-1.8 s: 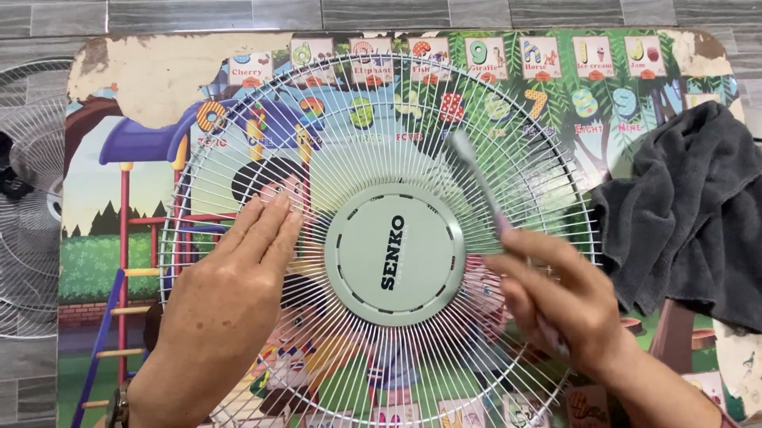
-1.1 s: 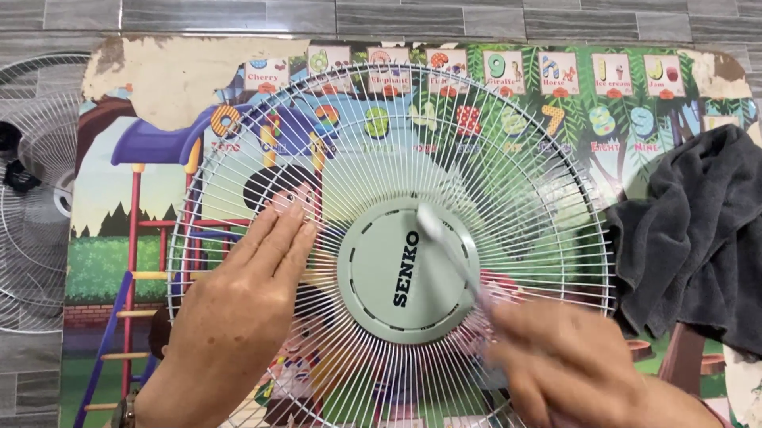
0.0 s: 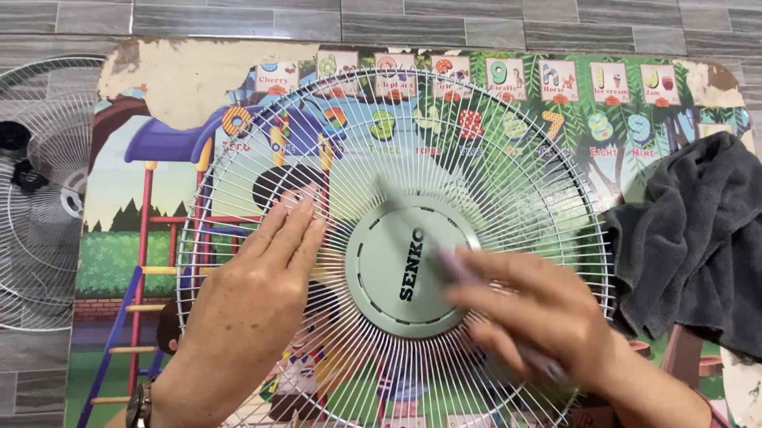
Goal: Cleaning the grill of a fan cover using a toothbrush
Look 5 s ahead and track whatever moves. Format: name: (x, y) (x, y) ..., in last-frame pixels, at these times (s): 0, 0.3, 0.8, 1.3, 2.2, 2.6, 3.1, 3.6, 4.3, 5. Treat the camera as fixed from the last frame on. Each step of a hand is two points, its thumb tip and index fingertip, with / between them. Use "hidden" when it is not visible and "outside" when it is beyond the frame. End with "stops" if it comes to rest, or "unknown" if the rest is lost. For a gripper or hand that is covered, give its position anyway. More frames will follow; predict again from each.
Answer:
gray and pink toothbrush: (458, 269) (438, 266) (400, 249) (248, 205) (256, 202) (204, 189) (181, 182) (258, 214) (262, 204) (187, 188)
left hand: (285, 281)/(324, 216) (301, 279)/(334, 217) (405, 274)/(422, 275) (305, 202)/(281, 209) (300, 180)/(256, 204) (261, 161)/(234, 198) (244, 148)/(217, 190) (296, 179)/(254, 216) (303, 175)/(267, 201) (258, 166)/(217, 197)
right hand: (471, 320)/(456, 285) (444, 336)/(436, 298) (428, 357)/(429, 344) (445, 358)/(437, 328) (445, 349)/(437, 328) stops

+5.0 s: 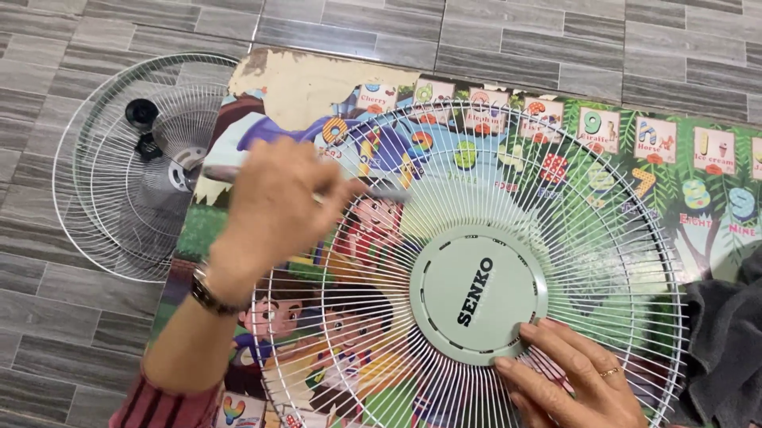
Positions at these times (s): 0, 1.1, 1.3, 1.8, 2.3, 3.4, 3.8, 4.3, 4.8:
gray and pink toothbrush: (306, 184) (280, 176) (341, 217) (339, 238) (299, 240) (237, 226) (292, 201) (313, 209) (322, 201)
left hand: (366, 176)/(326, 196) (339, 188)/(316, 195) (376, 219)/(337, 228) (375, 242)/(333, 246) (354, 260)/(322, 257) (300, 243)/(267, 256) (353, 201)/(320, 215) (358, 196)/(331, 206) (376, 195)/(342, 211)

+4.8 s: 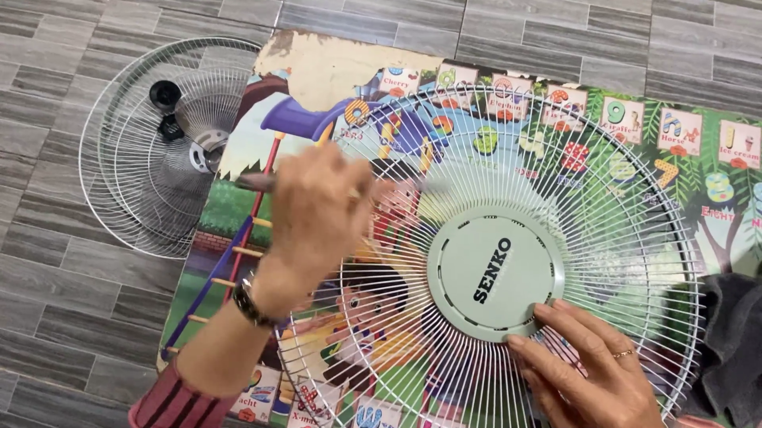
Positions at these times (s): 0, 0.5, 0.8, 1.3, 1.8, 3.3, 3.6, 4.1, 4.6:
gray and pink toothbrush: (341, 184) (354, 144) (361, 139) (392, 127) (419, 117) (505, 114) (473, 171) (508, 152) (485, 170)
left hand: (393, 180)/(360, 195) (418, 149)/(385, 154) (424, 142)/(391, 147) (454, 137)/(417, 135) (469, 133)/(438, 129) (540, 153)/(512, 140) (504, 196)/(486, 181) (545, 186)/(520, 171) (523, 203)/(500, 187)

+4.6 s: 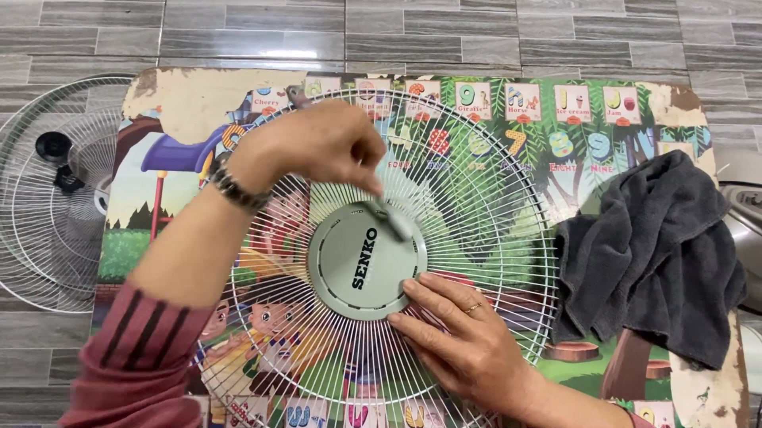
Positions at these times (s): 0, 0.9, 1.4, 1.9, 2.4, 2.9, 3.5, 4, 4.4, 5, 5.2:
gray and pink toothbrush: (349, 163) (434, 147) (420, 168) (390, 174) (373, 189) (464, 200) (479, 193) (425, 188) (463, 201) (444, 191) (388, 183)
left hand: (389, 186)/(364, 176) (462, 183)/(438, 172) (447, 203)/(428, 195) (420, 208)/(404, 197) (405, 216)/(387, 208) (488, 234)/(463, 223) (499, 229)/(480, 217) (449, 219)/(426, 207) (489, 232)/(466, 222) (470, 226)/(450, 210) (428, 225)/(406, 217)
right hand: (413, 340)/(395, 313) (412, 343)/(392, 317) (411, 340)/(393, 314) (408, 342)/(393, 313) (413, 340)/(398, 310) (412, 336)/(397, 309) (414, 330)/(401, 307) (409, 330)/(398, 306) (415, 331)/(402, 309) (414, 322)/(403, 307) (419, 323)/(404, 306)

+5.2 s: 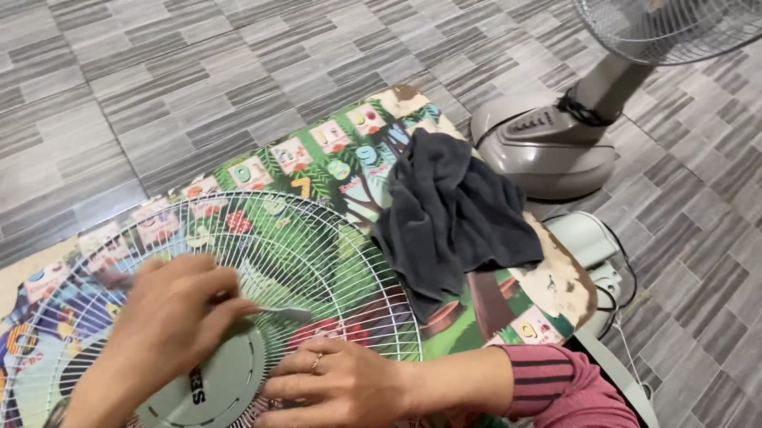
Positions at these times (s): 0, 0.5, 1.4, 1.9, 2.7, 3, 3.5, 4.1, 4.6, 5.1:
gray and pink toothbrush: (202, 296) (239, 331) (367, 223) (354, 241) (402, 218) (388, 229) (415, 263) (486, 389) stops
left hand: (267, 308)/(244, 313) (234, 328)/(246, 319) outside/(384, 410) outside/(387, 416) outside/(396, 417) outside/(395, 416) outside/(396, 417) outside/(396, 413) outside/(390, 416) outside/(373, 422)
right hand: (288, 416)/(262, 410) (286, 358)/(276, 342) (381, 183)/(372, 198) (364, 195)/(365, 202) (398, 188)/(403, 193) (381, 203)/(393, 209) (412, 260)/(422, 252) outside/(484, 408) (474, 425)/(464, 412) outside

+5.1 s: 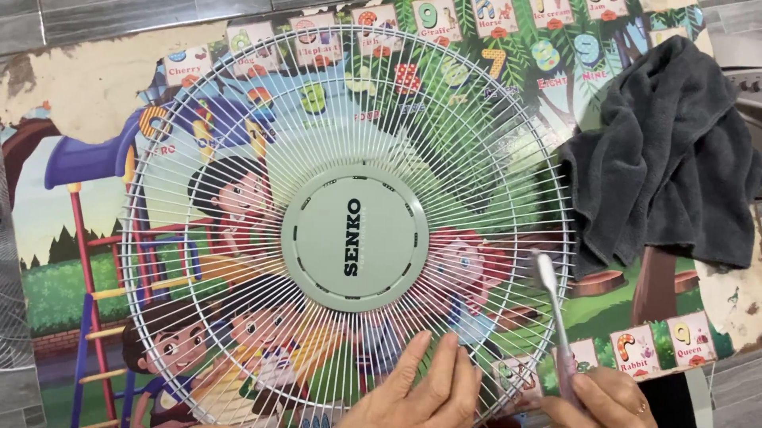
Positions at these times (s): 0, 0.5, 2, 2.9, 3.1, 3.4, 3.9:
gray and pink toothbrush: (564, 359) (552, 373) (487, 372) (457, 386) (453, 382) (486, 390) (490, 377)
left hand: (440, 371)/(470, 362) (443, 380)/(466, 369) (375, 391)/(397, 356) (391, 400)/(392, 352) (376, 391)/(390, 356) (388, 405)/(397, 358) (395, 402)/(397, 351)
right hand: (538, 396)/(530, 391) (524, 401)/(523, 404) outside/(467, 419) (446, 424)/(444, 420) outside outside outside/(483, 425)

